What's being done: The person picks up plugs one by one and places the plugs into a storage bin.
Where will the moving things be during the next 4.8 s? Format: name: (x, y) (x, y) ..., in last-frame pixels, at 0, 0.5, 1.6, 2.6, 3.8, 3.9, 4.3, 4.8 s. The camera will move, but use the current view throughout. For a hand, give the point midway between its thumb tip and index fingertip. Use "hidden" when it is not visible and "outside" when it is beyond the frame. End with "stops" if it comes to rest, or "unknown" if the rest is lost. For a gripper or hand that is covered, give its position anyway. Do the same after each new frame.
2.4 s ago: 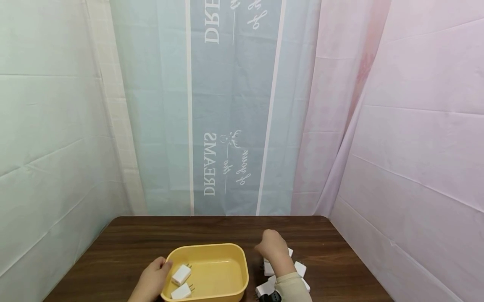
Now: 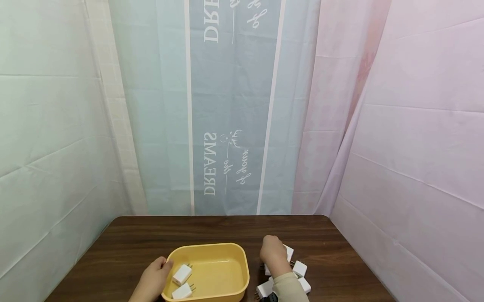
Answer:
white charger plug: hidden hidden hidden hidden (252, 243) (250, 243) (245, 245) (237, 250)
right hand: (269, 253) (270, 252) (269, 251) (267, 250) (257, 245) (255, 245) (249, 247) (242, 251)

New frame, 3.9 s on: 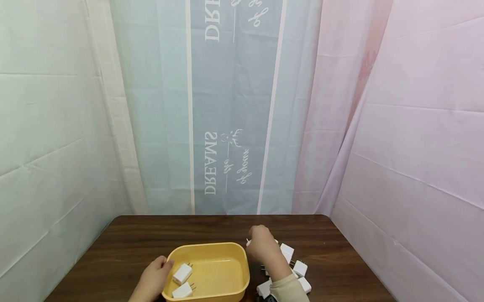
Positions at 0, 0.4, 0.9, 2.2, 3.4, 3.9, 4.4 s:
white charger plug: (249, 243) (244, 245) (236, 249) (216, 266) (203, 286) (202, 288) (200, 290)
right hand: (254, 245) (248, 247) (240, 251) (219, 269) (207, 288) (198, 289) (197, 292)

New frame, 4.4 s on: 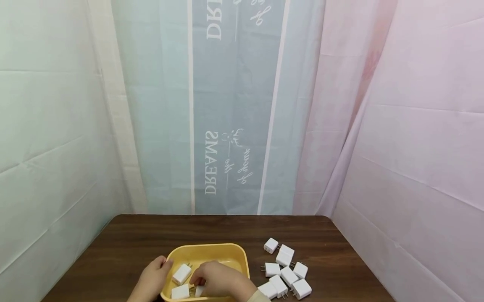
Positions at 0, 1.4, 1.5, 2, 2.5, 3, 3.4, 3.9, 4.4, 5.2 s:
right hand: (197, 293) (207, 278) (211, 274) (227, 263) (239, 259) (252, 258) (257, 258) (264, 263) (270, 270) (272, 272)

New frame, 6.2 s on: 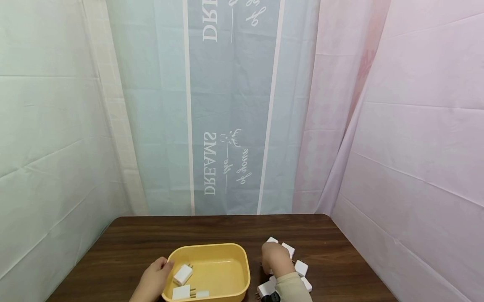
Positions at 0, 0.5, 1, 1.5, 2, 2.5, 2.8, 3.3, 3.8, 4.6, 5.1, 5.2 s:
white charger plug: (271, 272) (271, 272) (270, 269) (268, 264) (258, 251) (253, 246) (246, 245) (233, 247) (218, 254) (202, 265) (200, 273) (200, 274)
right hand: (272, 271) (272, 271) (270, 267) (268, 262) (265, 254) (260, 250) (252, 250) (236, 251) (220, 259) (205, 268) (203, 277) (202, 278)

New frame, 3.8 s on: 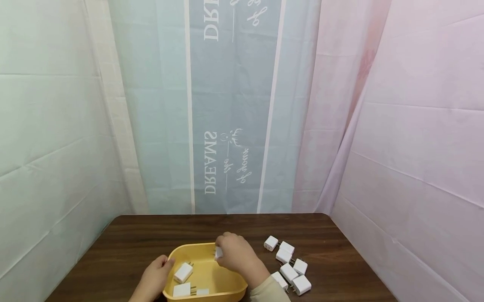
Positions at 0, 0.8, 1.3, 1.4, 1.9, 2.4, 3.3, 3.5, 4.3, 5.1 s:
white charger plug: (219, 253) (203, 263) (201, 271) (201, 272) (200, 277) (199, 279) (201, 279) stops
right hand: (221, 257) (205, 267) (203, 275) (202, 276) (205, 281) (205, 284) (205, 286) (207, 284) (217, 271) (226, 257)

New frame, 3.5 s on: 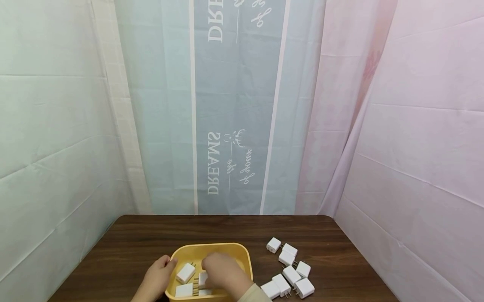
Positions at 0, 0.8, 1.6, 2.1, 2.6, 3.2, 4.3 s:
right hand: (209, 285) (219, 272) (228, 258) (240, 252) (252, 247) (263, 244) (279, 244)

